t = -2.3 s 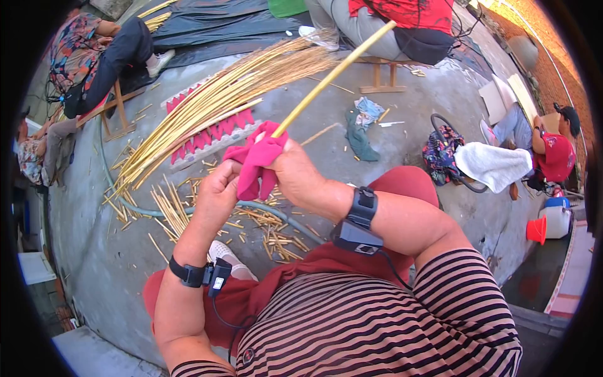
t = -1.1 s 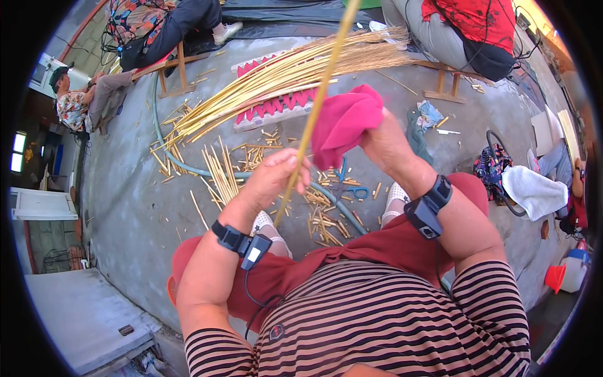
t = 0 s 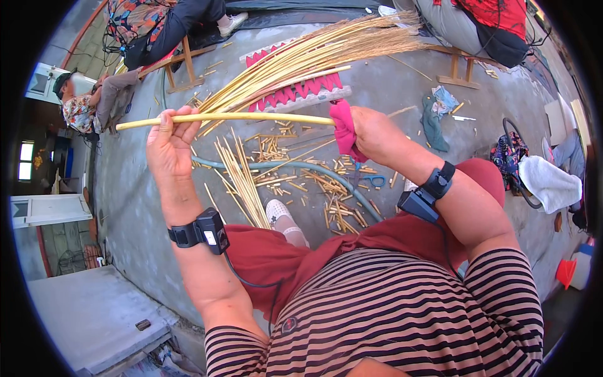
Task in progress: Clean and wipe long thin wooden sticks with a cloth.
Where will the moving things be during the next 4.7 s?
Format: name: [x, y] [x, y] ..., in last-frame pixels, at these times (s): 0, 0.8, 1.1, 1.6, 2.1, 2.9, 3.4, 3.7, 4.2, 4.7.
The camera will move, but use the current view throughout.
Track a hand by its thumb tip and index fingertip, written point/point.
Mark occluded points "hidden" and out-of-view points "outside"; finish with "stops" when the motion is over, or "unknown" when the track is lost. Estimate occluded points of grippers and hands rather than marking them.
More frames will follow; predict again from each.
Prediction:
pink cloth: [345, 130] [392, 148] [349, 148] [365, 96] [359, 97] [434, 62] [334, 147] [343, 126] [389, 92] [432, 74]
long yellow stick: [236, 116] [214, 82] [256, 86] [375, 80] [398, 23] [217, 47] [359, 84] [394, 91] [345, 104] [241, 83]
left hand: [164, 114]/[172, 114] [133, 156]/[137, 149] [198, 118]/[206, 107] [306, 131]/[311, 124] [311, 128]/[312, 129] [194, 168]/[196, 165] [320, 149]/[327, 148] [292, 154]/[296, 156] [240, 162]/[243, 175] [217, 156]/[229, 163]
right hand: [347, 127]/[344, 124] [390, 136]/[387, 137] [355, 125]/[344, 129] [365, 80]/[364, 77] [354, 81]/[354, 75] [446, 51]/[443, 42] [318, 131]/[321, 123] [330, 121]/[337, 113] [386, 79]/[394, 71] [449, 55]/[441, 45]

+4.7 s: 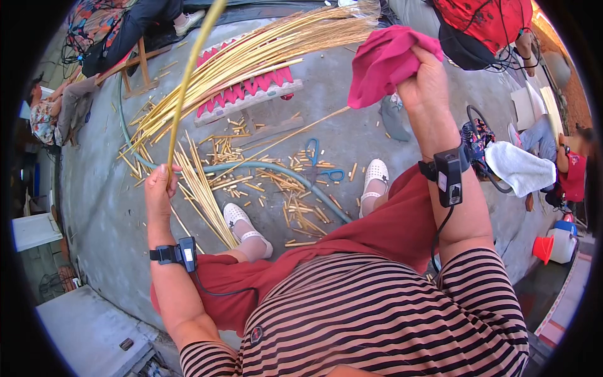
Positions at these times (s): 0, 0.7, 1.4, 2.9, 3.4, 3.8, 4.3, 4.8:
pink cloth: [388, 62] [287, 120] [368, 87] [296, 157] [309, 140] [236, 170] [257, 189] [290, 175]
long yellow stick: [185, 85] [360, 54] [189, 75] [172, 138] [174, 155] [226, 130] [128, 139] [83, 143]
left hand: [164, 165]/[177, 171] [251, 152]/[257, 149] [167, 176]/[175, 179] [121, 127]/[127, 124] [102, 155]/[104, 147] [196, 94]/[203, 77] [98, 127]/[97, 115] [81, 140]/[84, 128]
right hand: [407, 41]/[399, 31] [270, 120]/[281, 106] [396, 54]/[395, 47] [303, 159]/[283, 151] [297, 132]/[290, 128] [225, 142]/[222, 145] [256, 178]/[242, 180] [284, 159]/[284, 159]

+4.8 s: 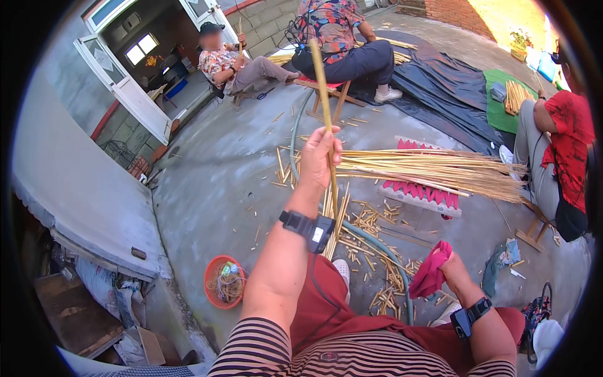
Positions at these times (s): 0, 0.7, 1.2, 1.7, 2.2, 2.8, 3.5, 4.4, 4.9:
pink cloth: [430, 270] [456, 226] [449, 223] [412, 224] [397, 226] [401, 218] [453, 239] [522, 285] [514, 279]
long yellow stick: [330, 137] [410, 214] [346, 162] [393, 222] [400, 222] [393, 221] [461, 229] [515, 277] [509, 273]
small bundle of thin sticks: hidden [254, 88] [254, 88] [254, 88] [254, 88] [268, 118] [347, 177] [426, 259] [409, 241]
left hand: [331, 134]/[337, 129] [435, 218]/[430, 215] [353, 164]/[349, 169] [236, 100]/[249, 102] [241, 106]/[250, 115] [260, 116]/[261, 116] [301, 216]/[304, 211] [402, 262]/[405, 258] [404, 238]/[404, 231]
right hand: [434, 258]/[433, 258] [467, 213]/[471, 204] [450, 212]/[446, 203] [409, 217]/[407, 222] [398, 223]/[397, 226] [401, 215]/[401, 218] [452, 229]/[458, 220] [527, 275]/[524, 268] [516, 271]/[514, 268]

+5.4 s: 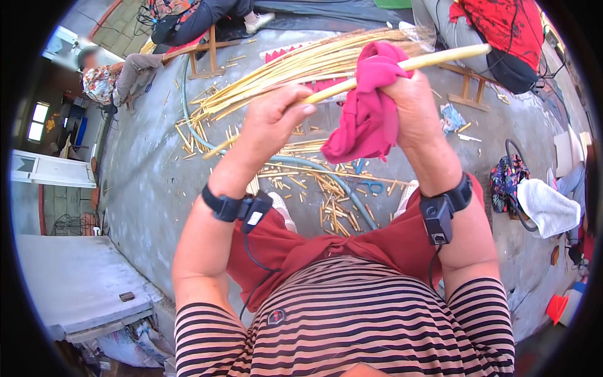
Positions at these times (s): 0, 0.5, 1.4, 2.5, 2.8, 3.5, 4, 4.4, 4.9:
pink cloth: [369, 104] [399, 67] [297, 165] [339, 100] [336, 91] [273, 99] [314, 85] [339, 65] [351, 62]
long yellow stick: [339, 89] [135, 128] [265, 114] [303, 88] [296, 75] [238, 68] [256, 61] [338, 38] [354, 55]
left hand: [311, 110]/[312, 94] [138, 132]/[144, 124] [212, 72]/[217, 73] [323, 103]/[319, 92] [314, 93]/[316, 82] [264, 78]/[263, 77] [269, 55]/[277, 51] [309, 90]/[312, 84] [289, 98]/[285, 103]
right hand: [372, 74]/[366, 66] [409, 40]/[400, 36] [283, 137]/[281, 139] [360, 72]/[331, 69] [363, 68]/[331, 59] [323, 106]/[329, 82] [311, 107]/[312, 91] [318, 68]/[329, 51] [340, 54]/[339, 44]

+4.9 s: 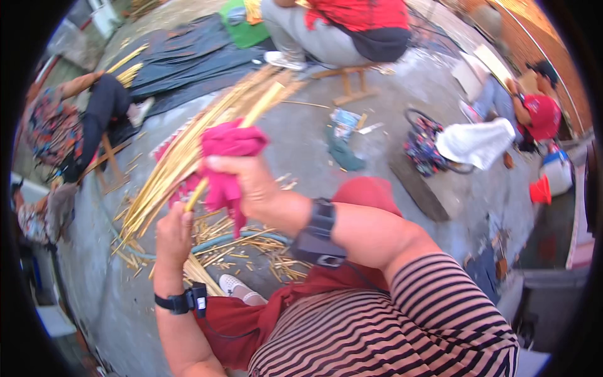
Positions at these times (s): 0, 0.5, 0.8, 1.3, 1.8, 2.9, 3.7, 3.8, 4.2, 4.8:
pink cloth: [228, 162] [270, 156] [220, 203] [213, 217] [230, 225] [220, 215] [214, 216] [220, 216] [240, 249] [249, 236]
long yellow stick: [231, 146] [105, 206] [224, 179] [186, 220] [135, 225] [131, 214] [154, 190] [162, 191] [98, 233] outside
left hand: [192, 210]/[192, 213] [125, 231]/[135, 228] [238, 228]/[242, 219] [186, 234]/[188, 214] [96, 226]/[105, 224] [122, 209]/[128, 209] [186, 199]/[189, 198] [177, 196]/[183, 194] [76, 254]/[78, 245] outside
right hand: [214, 160]/[212, 147] [258, 144]/[257, 129] [209, 213]/[208, 186] [215, 231]/[203, 213] [236, 237]/[220, 218] [229, 229]/[232, 214] [213, 232]/[213, 213] [219, 227]/[214, 214] [240, 253]/[227, 240] [247, 240]/[235, 225]

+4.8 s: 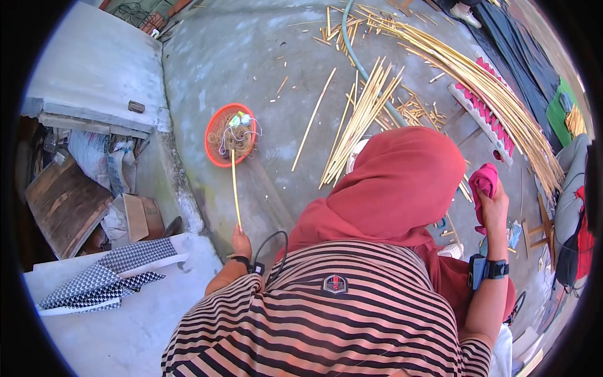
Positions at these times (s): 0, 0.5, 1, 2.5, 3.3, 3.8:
pink cloth: [483, 188] [487, 187] [475, 180] [453, 178] [449, 177] [450, 185]
long yellow stick: [236, 193] [227, 181] [242, 201] hidden hidden hidden
single thin pale stick: [313, 119] [313, 119] [313, 119] [325, 100] [341, 117] [341, 117]
orange plastic basin: [231, 135] [231, 135] [231, 135] [231, 135] [232, 129] [240, 127]
left hand: [239, 226]/[236, 219] [240, 212]/[234, 203] [251, 242]/[248, 239] [310, 146]/[308, 145] [250, 158]/[251, 161] [251, 152]/[246, 151]
right hand: [481, 187]/[488, 171] [485, 189]/[491, 180] [475, 191]/[483, 182] [457, 190]/[464, 183] [447, 187]/[454, 178] [441, 190]/[450, 186]

